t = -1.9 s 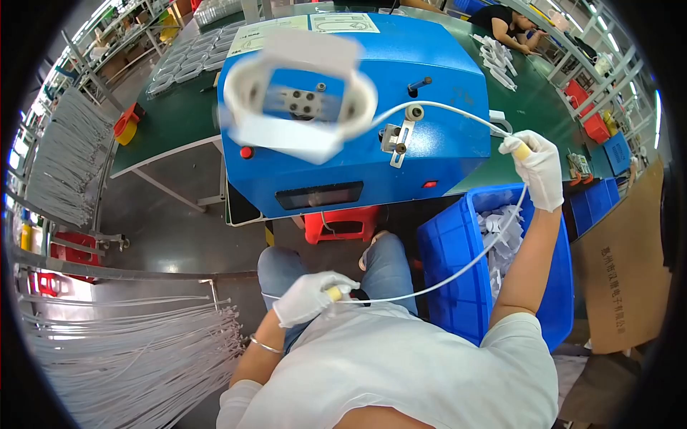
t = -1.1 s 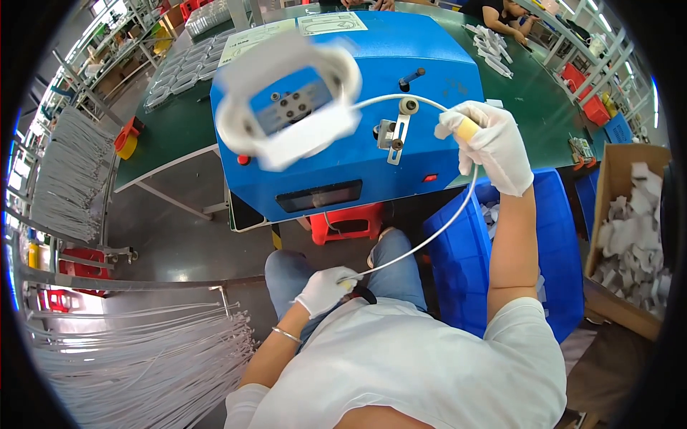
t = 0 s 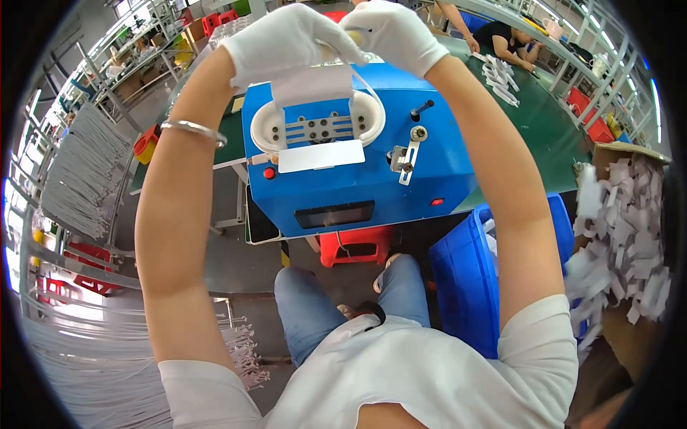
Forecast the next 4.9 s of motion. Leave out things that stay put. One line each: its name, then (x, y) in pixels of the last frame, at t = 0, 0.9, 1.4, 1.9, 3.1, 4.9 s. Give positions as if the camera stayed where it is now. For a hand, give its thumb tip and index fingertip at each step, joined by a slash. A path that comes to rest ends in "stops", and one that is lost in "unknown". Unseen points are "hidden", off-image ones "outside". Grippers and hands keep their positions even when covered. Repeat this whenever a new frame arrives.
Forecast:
white cable: (376, 102) (385, 106) (329, 89) (328, 87) (231, 130) (504, 149)
white cardboard cable sleeve: (317, 118) (324, 134) (330, 130) (335, 128) (318, 139) (501, 138)
left hand: (324, 61)/(345, 60) (291, 103)/(296, 93) (293, 105)/(295, 81) (291, 100)/(291, 89) (324, 190)/(318, 136) (412, 299)/(404, 313)
right hand: (346, 37)/(344, 30) (327, 71)/(323, 74) (325, 88)/(312, 80) (316, 91)/(317, 82) (339, 96)/(325, 88) (386, 268)/(381, 263)

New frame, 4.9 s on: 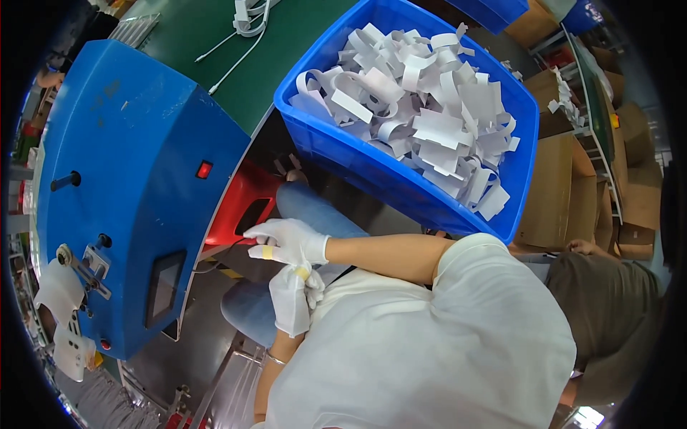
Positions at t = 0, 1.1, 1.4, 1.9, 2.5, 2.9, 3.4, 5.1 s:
white cardboard cable sleeve: hidden (365, 62) (326, 86) (239, 210) (84, 360) (63, 319) (64, 317) (63, 323)
left hand: (302, 263)/(310, 281) (243, 270)/(252, 263) (240, 257)/(248, 248) (192, 252)/(156, 216) unknown
right hand: (254, 258)/(253, 247) (380, 57)/(374, 43) (340, 85)/(336, 75) (206, 163)/(193, 146) unknown

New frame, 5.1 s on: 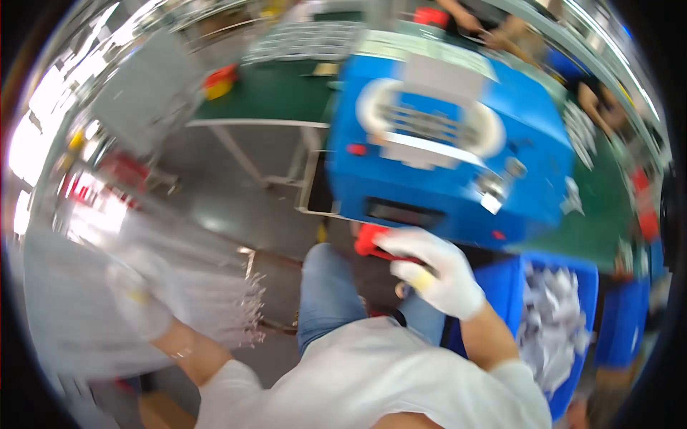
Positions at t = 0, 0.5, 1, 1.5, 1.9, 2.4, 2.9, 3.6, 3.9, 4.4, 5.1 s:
white cable: hidden (401, 254) (518, 265) (553, 274) (576, 260) (612, 221) (596, 242) (578, 227) (545, 195) (535, 177) (503, 118)
left hand: (134, 260)/(144, 254) (400, 291)/(400, 250) (316, 252)/(331, 261) (330, 127)/(348, 132) (371, 110)/(371, 119) (383, 126)/(369, 120) (273, 177)/(266, 146) (412, 323)/(424, 311) (397, 303)/(404, 290) (423, 313)/(433, 305) (471, 63)/(489, 66)
right hand: (397, 266)/(386, 245) (415, 270)/(401, 270) (549, 269)/(548, 253) (554, 258)/(546, 258) (578, 252)/(573, 247) (606, 205)/(604, 195) (599, 189)/(593, 191) (582, 227)/(576, 236) (561, 214)/(555, 226) (557, 214)/(549, 230) (520, 72)/(519, 62)

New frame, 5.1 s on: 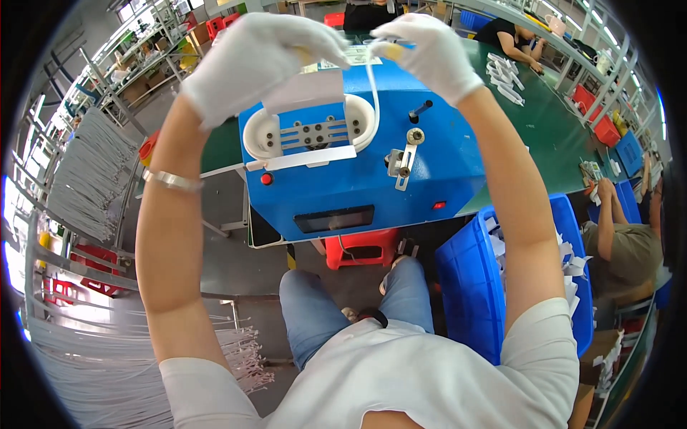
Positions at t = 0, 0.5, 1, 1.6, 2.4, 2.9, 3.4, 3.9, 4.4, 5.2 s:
white cardboard cable sleeve: (308, 123) (308, 130) (319, 130) (322, 128) (318, 128) (309, 129) (281, 144) (507, 98) (518, 137) (518, 137)
white cable: (375, 99) (259, 131) (376, 115) (308, 98) (371, 117) (257, 122) (251, 122) (524, 125) (518, 147) (518, 147)
white cardboard cable sleeve: hidden hidden hidden hidden hidden hidden hidden hidden (524, 236) (328, 134)
left hand: (315, 66)/(334, 60) (244, 109)/(256, 105) (286, 111)/(288, 102) (286, 107)/(289, 89) (250, 142)/(250, 120) (297, 176)/(312, 150) (286, 180)/(297, 133) (319, 298)/(307, 223) (350, 265)/(346, 222) (271, 128)/(271, 107)
right hand: (384, 47)/(380, 38) (344, 101)/(332, 93) (308, 80)/(318, 90) (325, 94)/(313, 89) (329, 91)/(315, 84) (333, 110)/(318, 105) (312, 106)/(311, 101) (523, 112)/(520, 119) (533, 219)/(534, 215) (415, 131)/(410, 121)

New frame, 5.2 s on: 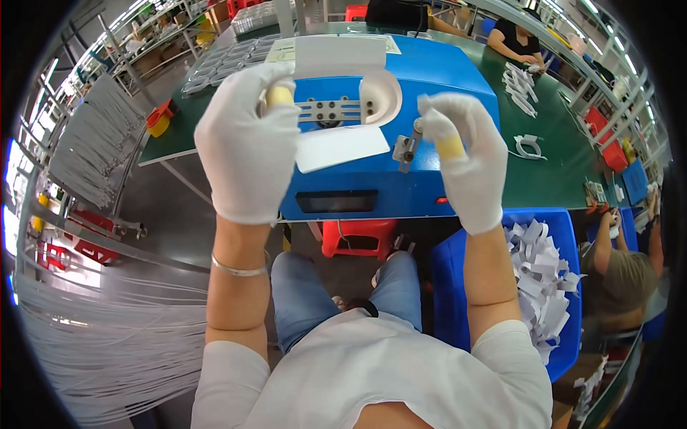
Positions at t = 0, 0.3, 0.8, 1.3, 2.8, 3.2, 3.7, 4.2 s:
white cardboard cable sleeve: (341, 107) (323, 102) stops
white cable: hidden hidden hidden hidden (470, 231) (410, 241) (472, 185) (525, 149)
left hand: (284, 97)/(286, 75) (271, 83)/(270, 77) (319, 142)/(334, 143) (83, 259)/(70, 269) (139, 269)/(157, 276) (325, 201)/(346, 221) (255, 120)/(265, 122) (276, 124)/(270, 124)
right hand: (428, 115)/(424, 106) (386, 84)/(381, 72) (349, 66)/(351, 66) (411, 91)/(396, 62) (533, 206)/(498, 188) (441, 226)/(431, 211) (479, 176)/(474, 181) (526, 131)/(519, 137)

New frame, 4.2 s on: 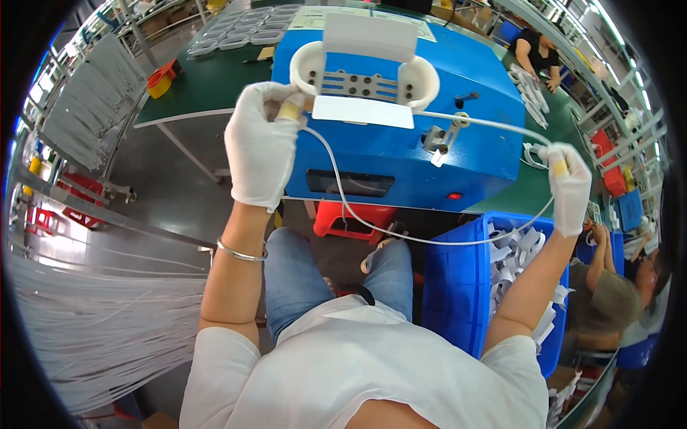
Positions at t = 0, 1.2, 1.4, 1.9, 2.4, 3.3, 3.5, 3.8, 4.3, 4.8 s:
white cable: (556, 166) (525, 166) (495, 140) (481, 125) (422, 109) (303, 79) (431, 89) (433, 83) (359, 48) (357, 48)
left hand: (303, 93)/(295, 91) (360, 276)/(368, 265) (346, 267)/(352, 256) (375, 282)/(382, 277) (378, 186)/(399, 169) (319, 44)/(320, 37) (349, 54)/(352, 38) (343, 43)/(353, 28) (343, 59)/(348, 40) (347, 48)/(346, 42)
right hand: (551, 146)/(542, 150) (530, 170)/(524, 184) (514, 161)/(510, 176) (515, 157)/(507, 175) (498, 100)/(500, 99) (411, 71)/(397, 55) (394, 48)/(397, 48) (390, 14)/(374, 28) (390, 46)/(377, 32) (370, 48)/(378, 44)

